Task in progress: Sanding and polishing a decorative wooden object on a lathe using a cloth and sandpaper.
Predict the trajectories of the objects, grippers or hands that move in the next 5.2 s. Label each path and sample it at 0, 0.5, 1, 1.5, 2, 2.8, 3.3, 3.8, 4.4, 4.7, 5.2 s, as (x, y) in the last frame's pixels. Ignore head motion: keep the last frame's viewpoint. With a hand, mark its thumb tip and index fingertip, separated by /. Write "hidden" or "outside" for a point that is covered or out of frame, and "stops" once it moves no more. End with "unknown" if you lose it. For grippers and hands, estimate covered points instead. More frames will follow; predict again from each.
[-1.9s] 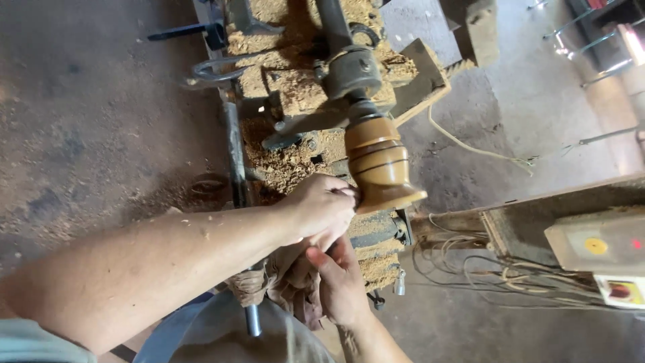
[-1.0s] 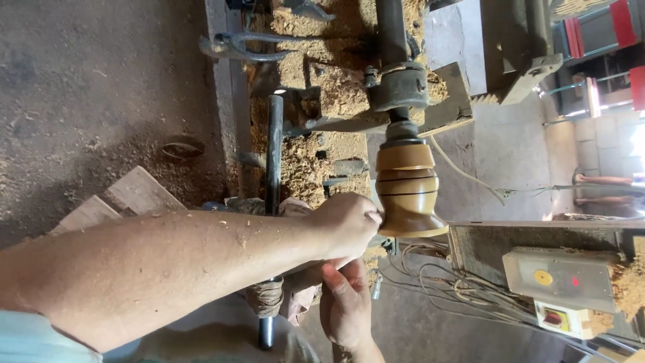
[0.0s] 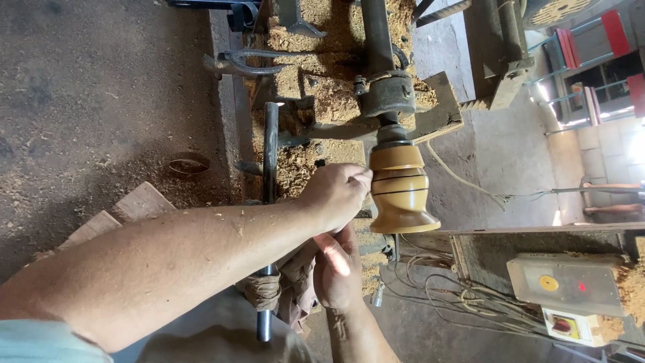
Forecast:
pale pink cloth rag: (299, 267) (306, 250) (302, 249) (306, 245) (307, 241) (332, 235) (347, 233) (349, 230) (355, 234) (364, 237) (363, 235)
left hand: (362, 183)/(369, 180) (361, 167)/(372, 154) (361, 173)/(368, 167) (367, 167)/(371, 158) (364, 171)/(367, 160) (373, 170)/(378, 173) (385, 179)/(382, 177) (390, 172)/(390, 167) (391, 187)/(398, 173) (403, 199)/(414, 185) (403, 192)/(409, 182)
right hand: (314, 233)/(316, 209) (321, 227)/(328, 187) (316, 230)/(326, 191) (320, 226)/(328, 187) (319, 233)/(323, 198) (339, 228)/(353, 182) (348, 244)/(359, 194) (348, 243)/(360, 193) (344, 248)/(354, 200) (343, 248)/(355, 202) (345, 247)/(358, 196)

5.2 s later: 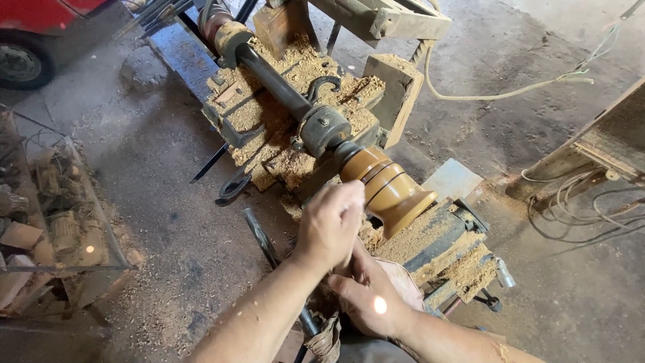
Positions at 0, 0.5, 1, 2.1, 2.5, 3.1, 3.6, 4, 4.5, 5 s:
pale pink cloth rag: (348, 260) (333, 256) (325, 269) (332, 261) (333, 260) (331, 261) (328, 265) (331, 271) (346, 281) (329, 265)
left hand: (360, 201)/(360, 188) (330, 186)/(333, 175) (335, 189)/(337, 185) (344, 196)/(344, 190) (340, 201)/(338, 193) (341, 199)/(338, 192) (344, 199)/(338, 193) (352, 212)/(345, 205) (370, 228)/(368, 223) (340, 200)/(336, 197)
right hand: (329, 283)/(328, 231) (318, 273)/(318, 220) (309, 280)/(306, 229) (317, 285)/(313, 235) (319, 284)/(315, 233) (314, 281)/(312, 240) (312, 281)/(307, 239) (318, 289)/(315, 257) (332, 299)/(329, 274) (316, 279)/(316, 228)

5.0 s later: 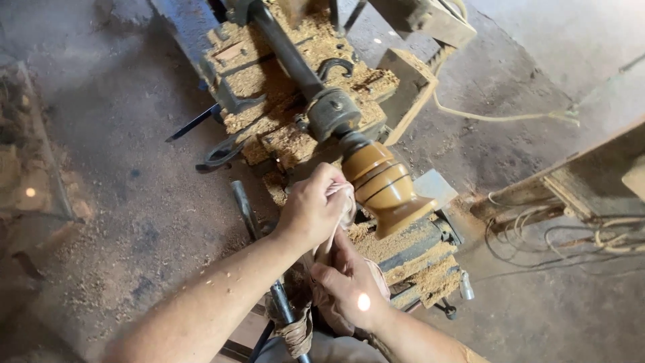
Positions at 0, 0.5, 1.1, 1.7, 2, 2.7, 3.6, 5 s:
pale pink cloth rag: (322, 254) (301, 269) (298, 274) (315, 278) (334, 279) (339, 240) (371, 262) (303, 265)
left hand: (344, 189)/(340, 185) (334, 175)/(328, 170) (337, 182)/(332, 180) (362, 215)/(355, 207) (366, 228)/(366, 223) (346, 189)/(343, 182) (358, 209)/(357, 202) (331, 186)/(330, 183)
right hand: (311, 267)/(316, 213) (296, 257)/(291, 218) (292, 264)/(301, 258) (310, 286)/(309, 252) (314, 294)/(317, 273) (316, 266)/(317, 221) (328, 285)/(330, 237) (297, 258)/(297, 217)

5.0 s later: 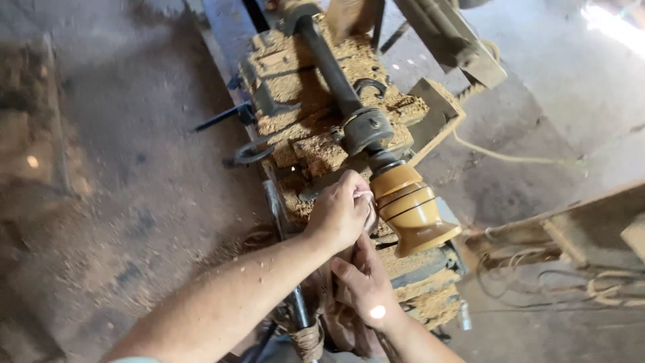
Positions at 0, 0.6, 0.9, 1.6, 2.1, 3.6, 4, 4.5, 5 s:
pale pink cloth rag: (333, 270) (325, 285) (322, 287) (321, 283) (342, 252) (345, 260) (338, 259) (334, 267) (334, 277)
left hand: (365, 196)/(365, 193) (360, 185)/(360, 184) (359, 184)/(359, 183) (366, 183)/(365, 181) (358, 178)/(361, 166) (365, 184)/(370, 186) (366, 182)/(371, 182) (371, 195)/(370, 221) (385, 225)/(380, 241)
right hand: (333, 261)/(333, 221) (320, 254)/(321, 222) (318, 254)/(319, 224) (318, 258)/(322, 221) (322, 265)/(344, 212) (336, 283)/(347, 241) (334, 285)/(344, 240) (331, 287)/(336, 252) (334, 291)/(338, 268)

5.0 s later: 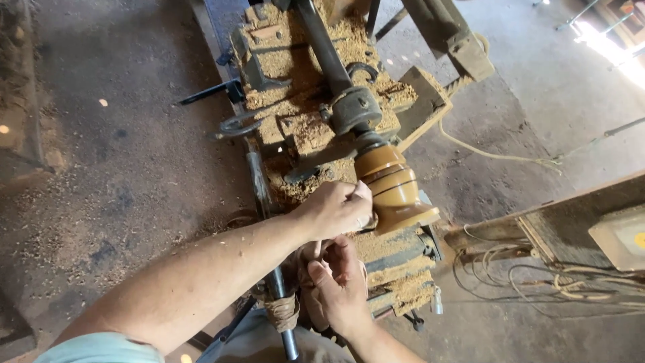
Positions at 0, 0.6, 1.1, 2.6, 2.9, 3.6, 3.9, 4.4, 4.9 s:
pale pink cloth rag: (314, 252) (317, 263) (314, 251) (376, 260) (381, 268) (399, 296) (398, 289) (385, 281) (385, 279)
left hand: (368, 205)/(362, 221) (366, 223)/(358, 232) (356, 192)/(358, 197) (377, 218)/(376, 221) (379, 232)/(372, 238) (400, 290)/(401, 287) (401, 310)/(387, 269) (401, 308)/(391, 286) (401, 317)/(397, 301)
right hand: (313, 265)/(319, 243) (313, 278)/(315, 267) (318, 265)/(318, 248) (330, 275)/(335, 272) (336, 281)/(339, 279) (410, 317)/(401, 301) (415, 271)/(408, 275) (400, 238)/(398, 226) (399, 242)/(394, 243)

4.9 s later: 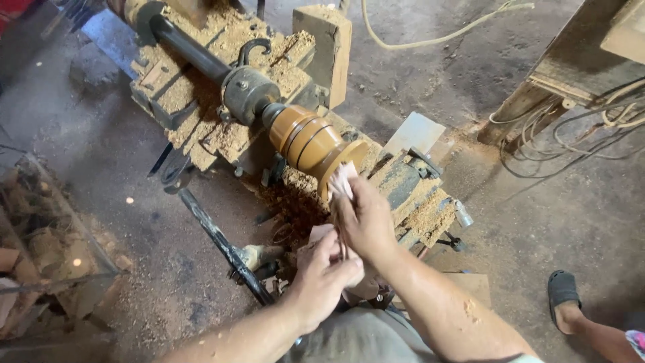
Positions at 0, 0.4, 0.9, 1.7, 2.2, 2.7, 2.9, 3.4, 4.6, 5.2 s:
pale pink cloth rag: (341, 234) (329, 237) (317, 258) (337, 260) (340, 248) (334, 248) (332, 248) (341, 249) (328, 246) (321, 237)
left hand: (362, 263)/(361, 248) (334, 310)/(334, 249) (253, 344)/(265, 310) (312, 286)/(314, 260) (317, 281)/(320, 254) (317, 285)/(322, 257) (317, 285)/(323, 258) (317, 283)/(323, 256) (313, 282)/(315, 260) (305, 276)/(311, 257)
right hand: (344, 191)/(341, 194) (335, 196)/(332, 196) (331, 195)/(330, 198) (342, 221)/(340, 232) (341, 197)/(340, 182) (341, 213)/(336, 206) (339, 215)/(335, 210) (350, 195)/(342, 192) (342, 185)/(336, 179) (337, 188)/(335, 185)

